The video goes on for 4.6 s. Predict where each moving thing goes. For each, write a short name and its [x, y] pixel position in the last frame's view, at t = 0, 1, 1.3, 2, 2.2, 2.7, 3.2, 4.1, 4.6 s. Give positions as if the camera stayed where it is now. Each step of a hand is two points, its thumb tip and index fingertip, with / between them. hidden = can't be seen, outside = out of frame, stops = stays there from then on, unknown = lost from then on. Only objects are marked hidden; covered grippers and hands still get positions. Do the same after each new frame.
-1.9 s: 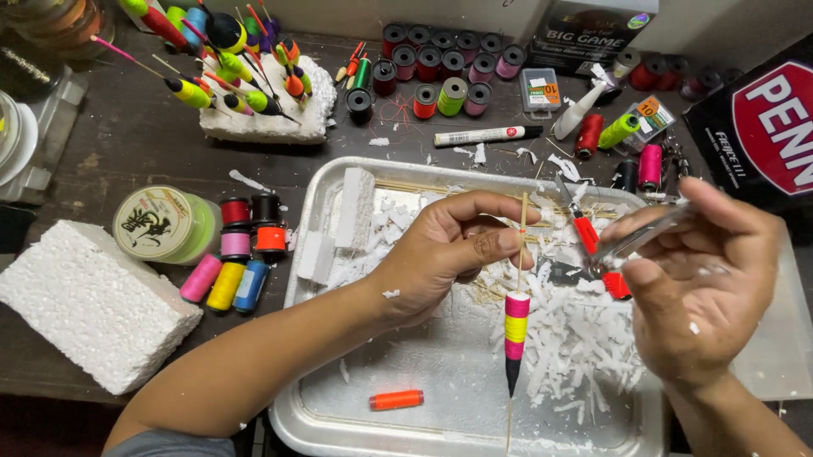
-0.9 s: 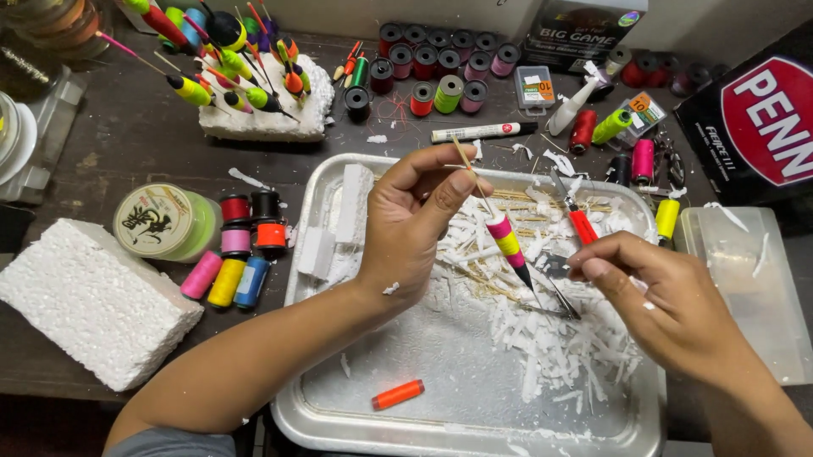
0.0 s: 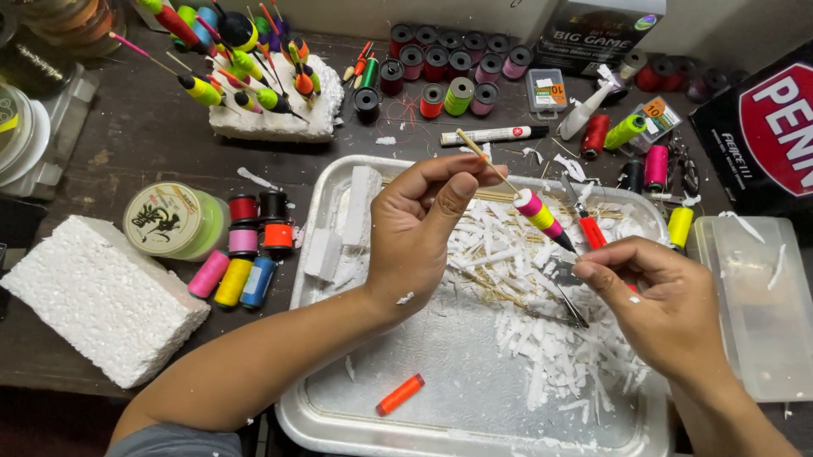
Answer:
pink, yellow and black fishing float on a wooden stick: [542, 218] [562, 200] [561, 210] [560, 219] [558, 218] [559, 218] [570, 212] [573, 215] [575, 219]
left hand: [469, 180]/[480, 163] [473, 178]/[486, 164] [480, 182]/[493, 169] [486, 191]/[498, 176] [486, 192]/[501, 175] [486, 197]/[495, 181] [478, 195]/[486, 189] [485, 203]/[497, 201] [487, 205]/[497, 205]
right hand: [579, 269]/[582, 264] [635, 221]/[634, 228] [628, 235]/[624, 245] [630, 240]/[616, 260] [626, 240]/[611, 259] [613, 246]/[623, 243] [626, 238]/[635, 235] [637, 236]/[632, 239] [640, 236]/[627, 245]

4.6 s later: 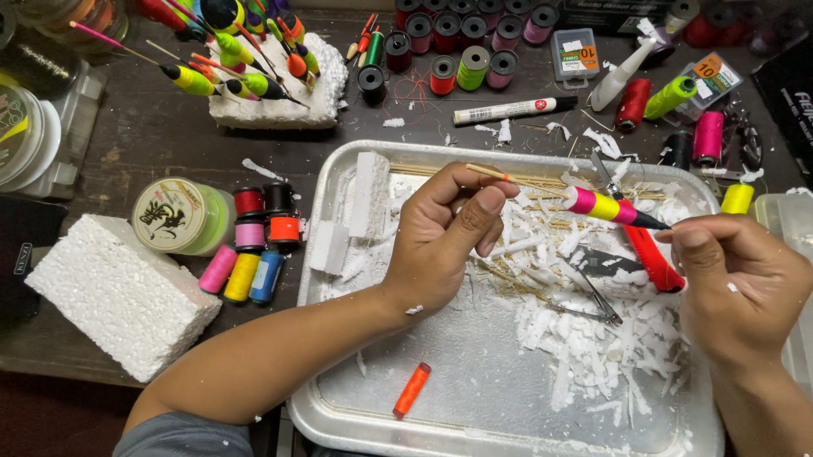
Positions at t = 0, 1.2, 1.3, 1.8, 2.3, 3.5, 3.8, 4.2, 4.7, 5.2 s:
pink, yellow and black fishing float on a wooden stick: [605, 207] [597, 212] [597, 211] [604, 212] [602, 218] [590, 216] [589, 214] [586, 218] [589, 219] [579, 213]
left hand: [496, 196]/[509, 195] [500, 196]/[509, 191] [504, 199]/[512, 193] [503, 201]/[516, 196] [502, 203]/[510, 196] [497, 204]/[493, 203] [497, 203]/[497, 201] [498, 206]/[501, 195] [501, 208]/[504, 195] [490, 195]/[496, 181]
right hand: [686, 224]/[670, 233] [687, 228]/[648, 261] [674, 225]/[658, 222] [694, 220]/[678, 240] [708, 221]/[669, 261] [673, 234]/[678, 233] [679, 235]/[671, 238] [672, 234]/[662, 239] [677, 234]/[655, 247] [653, 243]/[663, 237]

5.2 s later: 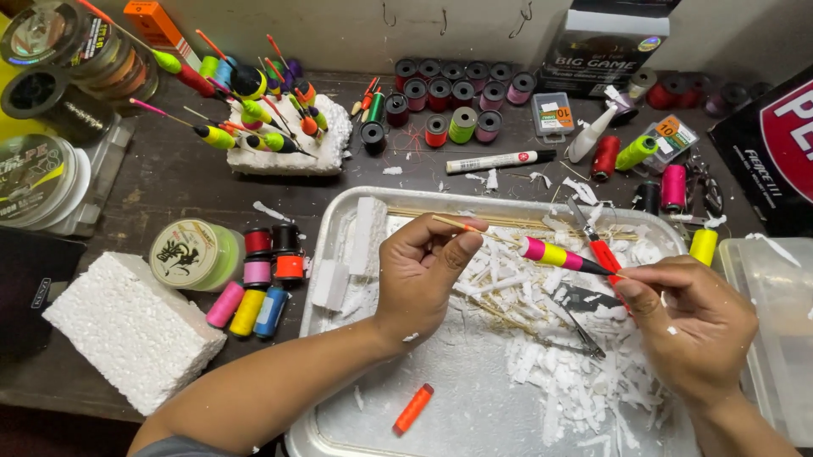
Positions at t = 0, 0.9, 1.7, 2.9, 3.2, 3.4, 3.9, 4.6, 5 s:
right hand: [622, 282]/[631, 276] [626, 278]/[614, 287] [628, 276]/[629, 275] [641, 268]/[636, 275] [649, 270]/[637, 279] [649, 267]/[636, 280] [649, 268]/[635, 291] [611, 286]/[620, 275] [616, 280]/[618, 282]

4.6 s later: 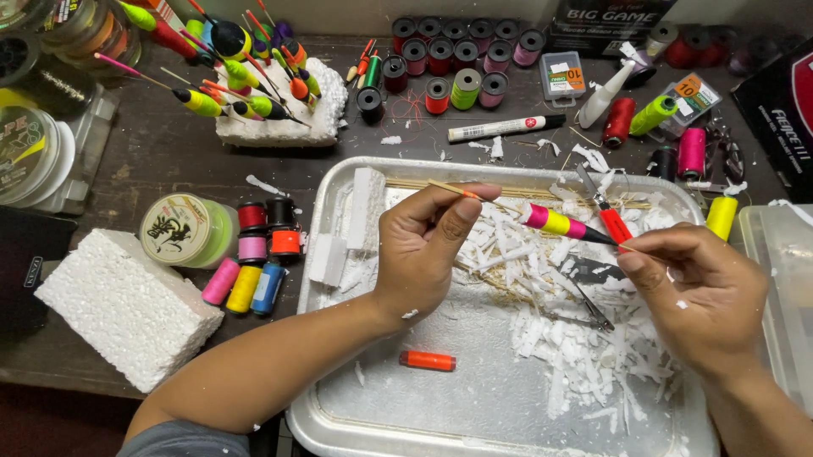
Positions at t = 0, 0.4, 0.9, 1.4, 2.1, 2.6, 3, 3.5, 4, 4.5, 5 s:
pink, yellow and black fishing float on a wooden stick: [556, 223] [560, 223] [560, 225] [561, 226] [561, 224] [563, 224] [564, 225] [562, 225] [568, 226] [567, 230] [573, 224]
right hand: [622, 257]/[633, 244] [629, 250]/[630, 252] [636, 248]/[629, 257] [648, 247]/[628, 275] [640, 246]/[632, 251] [648, 243]/[633, 258] [661, 242]/[638, 279] [631, 249]/[635, 250] [648, 245]/[637, 254] [662, 243]/[641, 277] [649, 245]/[655, 245]

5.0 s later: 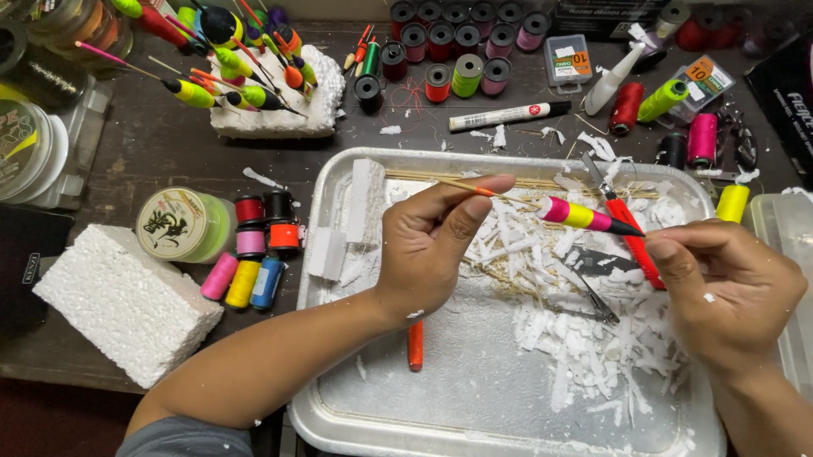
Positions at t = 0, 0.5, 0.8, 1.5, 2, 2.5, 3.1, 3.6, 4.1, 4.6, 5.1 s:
right hand: [658, 237]/[664, 237] [660, 235]/[655, 244] [662, 237]/[649, 247] [659, 238]/[644, 276] [646, 242]/[643, 247] [666, 243]/[637, 264] [647, 239]/[653, 238] [668, 228]/[665, 233] [671, 224]/[659, 235] [673, 226]/[658, 243] [654, 232]/[646, 232]

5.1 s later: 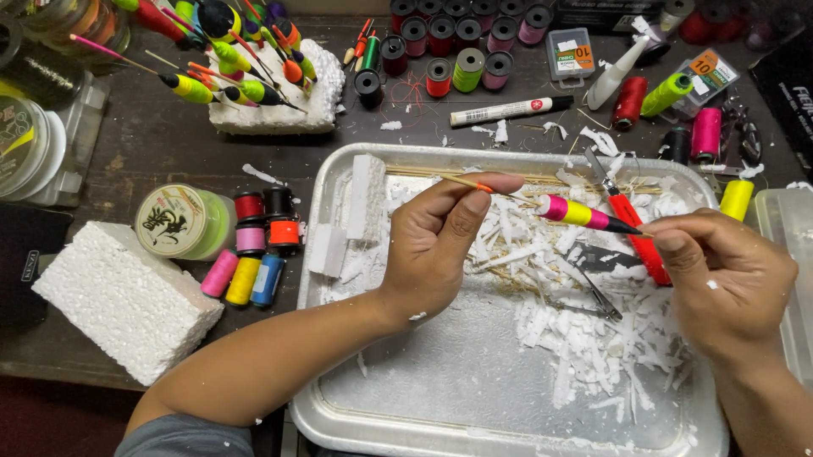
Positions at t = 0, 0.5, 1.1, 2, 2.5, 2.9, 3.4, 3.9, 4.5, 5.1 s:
right hand: [659, 229]/[650, 228] [669, 226]/[659, 238] [686, 232]/[656, 263] [684, 221]/[665, 238] [693, 232]/[656, 276] [655, 238]/[662, 233] [688, 223]/[653, 255] [650, 232]/[659, 226] [674, 224]/[665, 234] [655, 232]/[654, 223]

